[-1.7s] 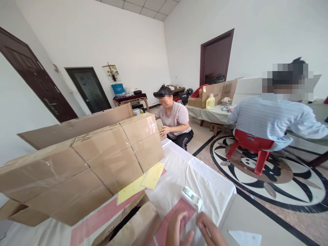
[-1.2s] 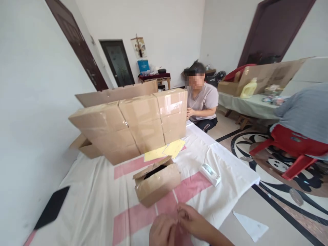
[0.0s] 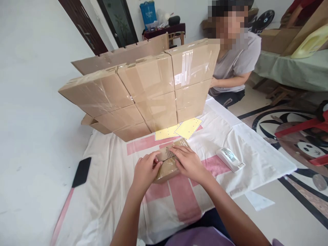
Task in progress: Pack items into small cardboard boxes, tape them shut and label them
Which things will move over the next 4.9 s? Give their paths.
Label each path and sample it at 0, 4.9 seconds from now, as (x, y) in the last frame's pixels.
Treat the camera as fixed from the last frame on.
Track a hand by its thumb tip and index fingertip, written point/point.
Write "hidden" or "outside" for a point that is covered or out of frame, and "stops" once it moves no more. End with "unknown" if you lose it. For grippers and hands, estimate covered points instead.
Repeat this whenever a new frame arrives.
small taped cardboard box: (171, 161) (222, 111)
small cardboard box with torn, taped flaps: (96, 124) (74, 119)
left hand: (160, 161)/(161, 155) (95, 129)/(74, 126)

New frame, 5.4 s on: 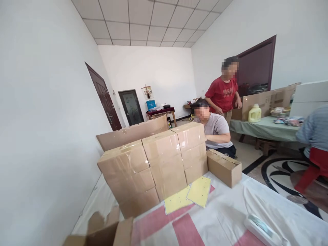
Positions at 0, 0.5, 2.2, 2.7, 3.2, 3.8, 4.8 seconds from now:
small cardboard box with torn, taped flaps: (141, 203) (196, 219) (209, 234) (200, 235) (194, 240) (193, 229) (199, 227)
white and dark green packet: hidden hidden (196, 236) (205, 234) (205, 234) hidden hidden

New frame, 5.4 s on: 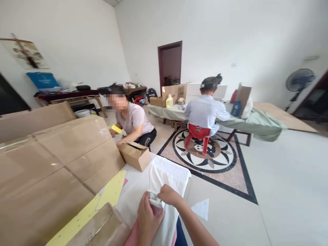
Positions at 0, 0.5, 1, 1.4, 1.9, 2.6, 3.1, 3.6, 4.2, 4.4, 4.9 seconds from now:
left hand: (158, 208)/(148, 194) (159, 209)/(148, 195) (161, 213)/(149, 193) (166, 213)/(150, 195) (171, 214)/(154, 195) (168, 212)/(153, 197) (165, 211)/(152, 196) (162, 210)/(151, 196) (161, 209)/(152, 196) stops
right hand: (160, 198)/(160, 204) (163, 201)/(169, 203) (161, 203)/(169, 204) (163, 209)/(172, 205) unknown

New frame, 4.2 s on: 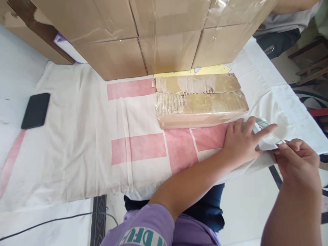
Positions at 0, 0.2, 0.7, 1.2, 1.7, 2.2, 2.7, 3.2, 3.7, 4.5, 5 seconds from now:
left hand: (269, 146)/(274, 125) (268, 146)/(274, 125) (267, 144)/(273, 124) (267, 150)/(275, 126) (264, 152)/(273, 126) (265, 152)/(271, 127) (265, 153)/(270, 127) (266, 152)/(272, 128) (262, 152)/(271, 127) (252, 181)/(258, 177) (225, 198)/(217, 194)
right hand: (275, 146)/(293, 152) (274, 146)/(293, 152) (274, 145)/(293, 151) (279, 144)/(292, 151) (288, 144)/(289, 151) (283, 143)/(277, 147) unknown

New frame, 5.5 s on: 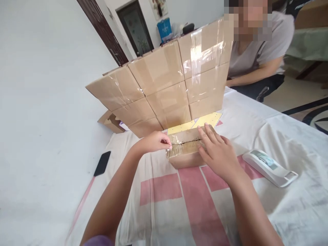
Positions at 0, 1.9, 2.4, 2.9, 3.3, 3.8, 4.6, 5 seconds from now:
small cardboard box with torn, taped flaps: (190, 147) (201, 146) (201, 146) (206, 164) (277, 112) (239, 98) stops
left hand: (172, 146)/(169, 150) (169, 141)/(170, 144) (167, 139)/(168, 147) (165, 138)/(166, 146) (166, 139)/(167, 147) (167, 139)/(168, 146) (120, 131)/(106, 132) (123, 128)/(107, 128)

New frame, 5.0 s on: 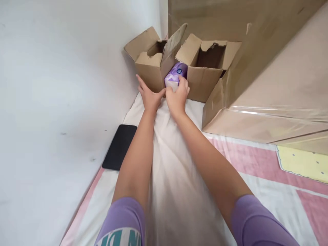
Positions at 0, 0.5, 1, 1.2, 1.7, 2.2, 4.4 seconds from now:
small open cardboard box: (155, 63) (142, 42) (196, 184) outside outside outside hidden
purple tissue pack: (176, 76) (169, 67) outside hidden outside outside outside
left hand: (167, 89)/(136, 73) (146, 81)/(114, 71) (182, 228)/(140, 187) outside/(162, 232) outside/(172, 230) outside/(179, 229) outside
right hand: (170, 87)/(175, 73) (157, 68)/(144, 47) unknown

